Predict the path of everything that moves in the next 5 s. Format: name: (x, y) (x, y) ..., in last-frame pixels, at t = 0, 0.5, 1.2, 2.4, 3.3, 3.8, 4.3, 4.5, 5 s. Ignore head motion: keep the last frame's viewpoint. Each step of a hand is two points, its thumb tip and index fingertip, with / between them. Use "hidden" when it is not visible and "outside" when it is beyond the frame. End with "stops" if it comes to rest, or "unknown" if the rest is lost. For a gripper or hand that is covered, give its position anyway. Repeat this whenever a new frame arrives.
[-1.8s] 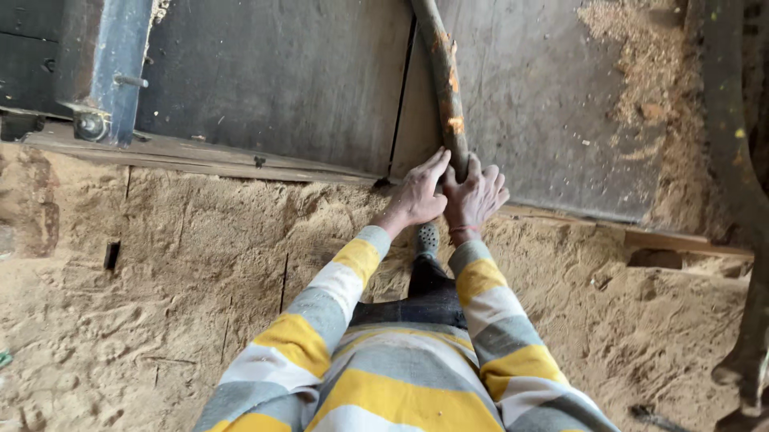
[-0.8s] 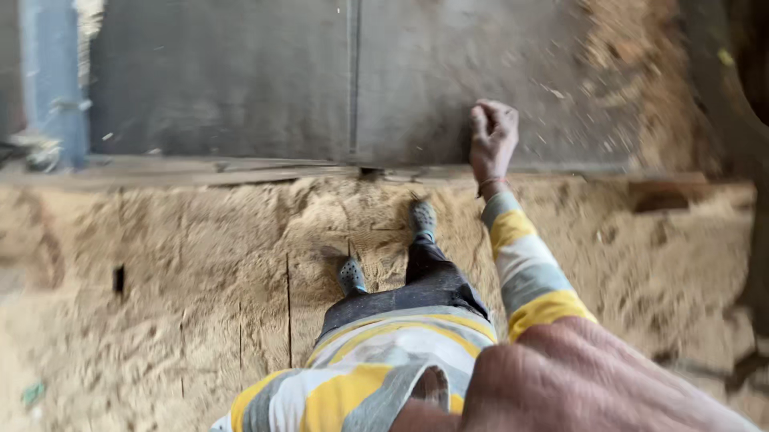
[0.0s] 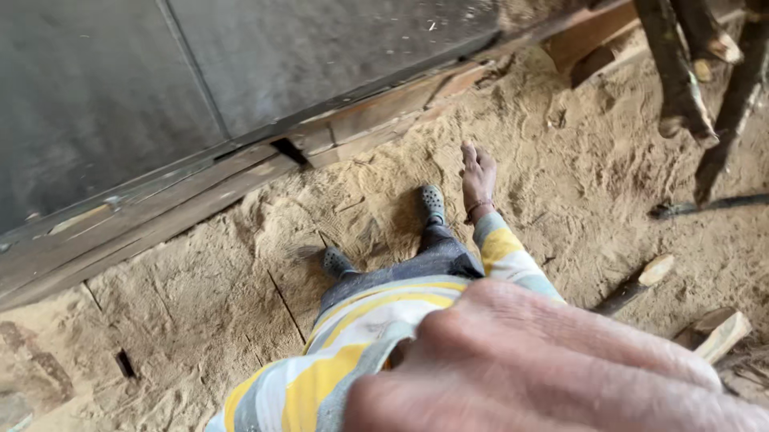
long curved branch with yellow-green spots: outside outside outside (366, 102) (390, 128) (433, 191) (370, 281) (316, 304) (229, 316)
left hand: (612, 306)/(608, 341) (727, 124)/(676, 147) (577, 104)/(537, 130) (354, 71)/(363, 92) (418, 135)/(421, 139) (481, 215)/(482, 214) (438, 299)/(437, 293) (370, 317)/(372, 321) (291, 326)/(293, 324)
right hand: (469, 143)/(463, 156) (652, 50)/(641, 56) (657, 25)/outside (466, 228)/(467, 169) (614, 287)/(607, 247) (615, 377)/(614, 328) outside/(602, 406) outside/(563, 415) outside

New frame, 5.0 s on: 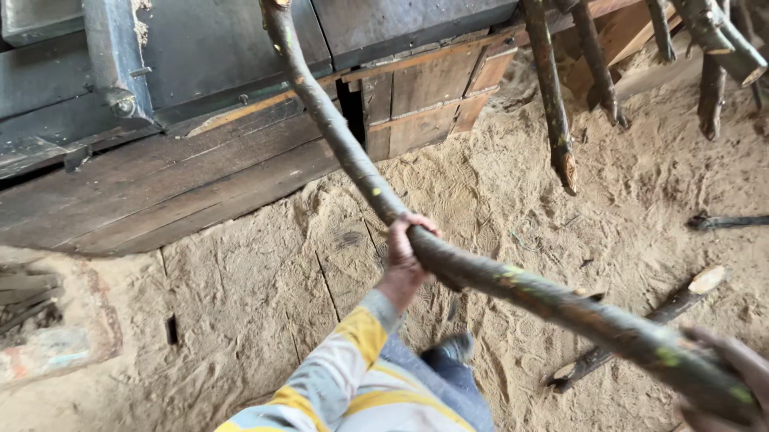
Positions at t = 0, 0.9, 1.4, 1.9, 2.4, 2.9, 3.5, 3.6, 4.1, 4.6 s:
long curved branch with yellow-green spots: (379, 196) (351, 158) (336, 177) (320, 137) (340, 74) (385, 40) (393, 15) (392, 16) outside outside
left hand: (420, 217)/(420, 218) (376, 160)/(377, 172) (363, 176)/(368, 191) (344, 149)/(343, 158) (378, 82)/(381, 92) (411, 29)/(410, 46) (415, 23)/(417, 40) (416, 24)/(417, 43) outside/(382, 3) (389, 84)/(393, 99)
right hand: (661, 377)/(669, 304) (583, 298)/(586, 248) (523, 334)/(529, 282) (505, 280)/(515, 235) (609, 98)/(609, 96) (630, 25)/(643, 18) outside outside (511, 30)/(511, 38) (385, 99)/(387, 94)

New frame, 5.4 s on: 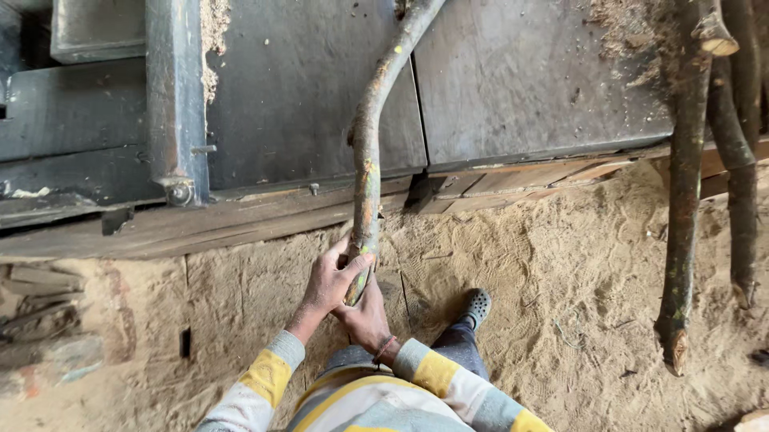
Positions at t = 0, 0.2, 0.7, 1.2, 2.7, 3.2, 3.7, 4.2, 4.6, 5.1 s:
long curved branch with yellow-green spots: (367, 120) (361, 113) (347, 71) (387, 61) hidden hidden hidden hidden hidden hidden
long branch with side stubs and knobby end: (687, 144) (687, 144) (687, 144) (687, 144) (687, 144) (659, 229) (542, 224) (479, 329) (351, 350) (289, 335)
left hand: (369, 254)/(362, 228) (365, 242)/(362, 225) (387, 104)/(382, 114) (466, 139)/(441, 134) (499, 200)/(489, 194) (549, 309)/(549, 307) (557, 398)/(559, 394) outside outside outside
right hand: (329, 295)/(350, 260) (331, 286)/(342, 265) (405, 159)/(410, 113) (468, 174)/(472, 149) (612, 127)/(611, 119) (620, 305)/(628, 301) (523, 338)/(545, 327) outside outside (280, 416)/(290, 414)

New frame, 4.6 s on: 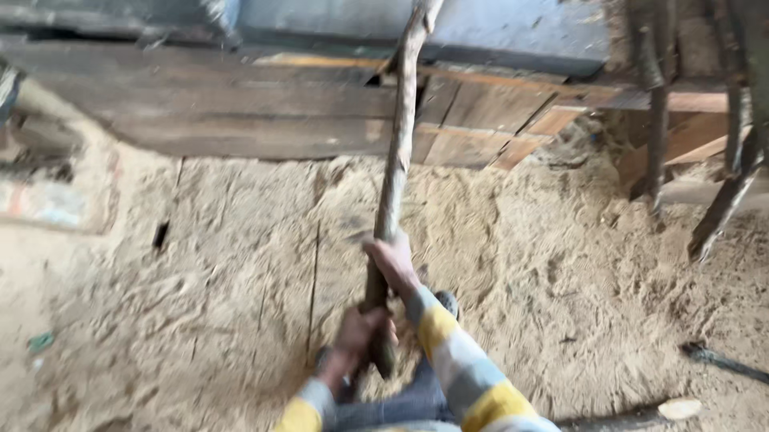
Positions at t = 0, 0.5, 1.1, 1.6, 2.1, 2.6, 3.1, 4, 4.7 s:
long branch with side stubs and knobby end: (399, 150) (349, 130) (357, 94) (361, 166) (381, 106) (377, 62) (399, 29) (441, 27) outside
left hand: (387, 316)/(389, 316) (318, 291)/(322, 291) (359, 223)/(356, 223) (337, 345)/(331, 321) (342, 240)/(338, 236) (346, 195)/(347, 209) (387, 139)/(380, 154) (479, 112)/(468, 125) (450, 90)/(433, 65)
right hand: (365, 249)/(373, 251) (309, 225)/(316, 229) (333, 159)/(338, 160) (318, 265)/(336, 251) (343, 165)/(345, 169) (343, 134)/(346, 138) (374, 82)/(390, 86) (485, 130)/(485, 107) (456, 54)/(466, 30)

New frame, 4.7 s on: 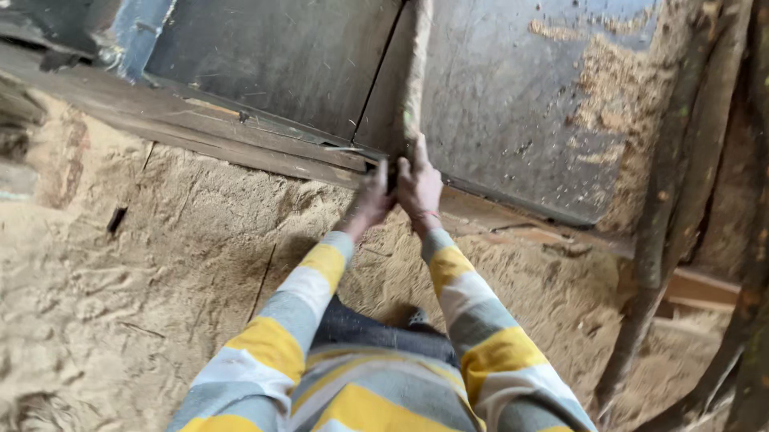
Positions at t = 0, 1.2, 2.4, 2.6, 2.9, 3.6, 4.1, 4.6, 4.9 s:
long branch with side stubs and knobby end: (417, 66) (381, 53) hidden hidden hidden hidden hidden hidden hidden
short greenish-gray branch: (663, 168) hidden (615, 212) (559, 178) (441, 138) (399, 52) (414, 31) outside outside
left hand: (399, 190)/(386, 158) (349, 86)/(332, 52) (599, 251)/(590, 244) (554, 243)/(540, 238) (396, 234)/(399, 228) (344, 130)/(332, 117) (358, 110)/(349, 97) outside (403, 128)/(400, 105)
right hand: (404, 162)/(423, 135) (368, 94)/(398, 84) (586, 273)/(600, 262) (500, 268)/(512, 250) (377, 260)/(420, 230) (330, 135)/(366, 112) (350, 109)/(387, 88) (419, 187)/(429, 178) (566, 297)/(565, 291)

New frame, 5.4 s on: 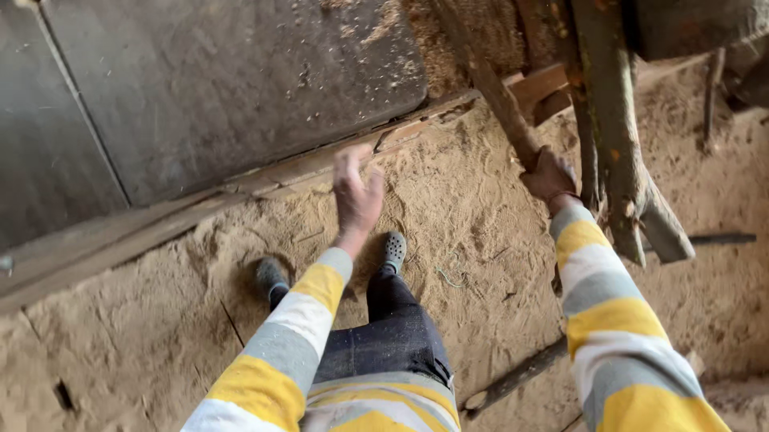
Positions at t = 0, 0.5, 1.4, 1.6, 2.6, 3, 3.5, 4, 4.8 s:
long thin brown branch: (499, 96) (264, 144) (59, 380) (42, 358) (145, 152) (108, 76) (75, 88) (82, 70) hidden
left hand: (373, 167)/(368, 156) (307, 251)/(334, 269) outside outside (320, 252)/(354, 267) (250, 183)/(286, 190) (152, 209)/(131, 214) (140, 188)/(96, 178) (181, 186)/(155, 183)
right hand: (518, 183)/(530, 163) (301, 222)/(313, 187) (166, 417)/(175, 396) (151, 385)/(166, 361) (256, 244)/(260, 187) (204, 155)/(211, 102) (132, 192)/(154, 147) (126, 159)/(143, 145) (482, 182)/(477, 175)

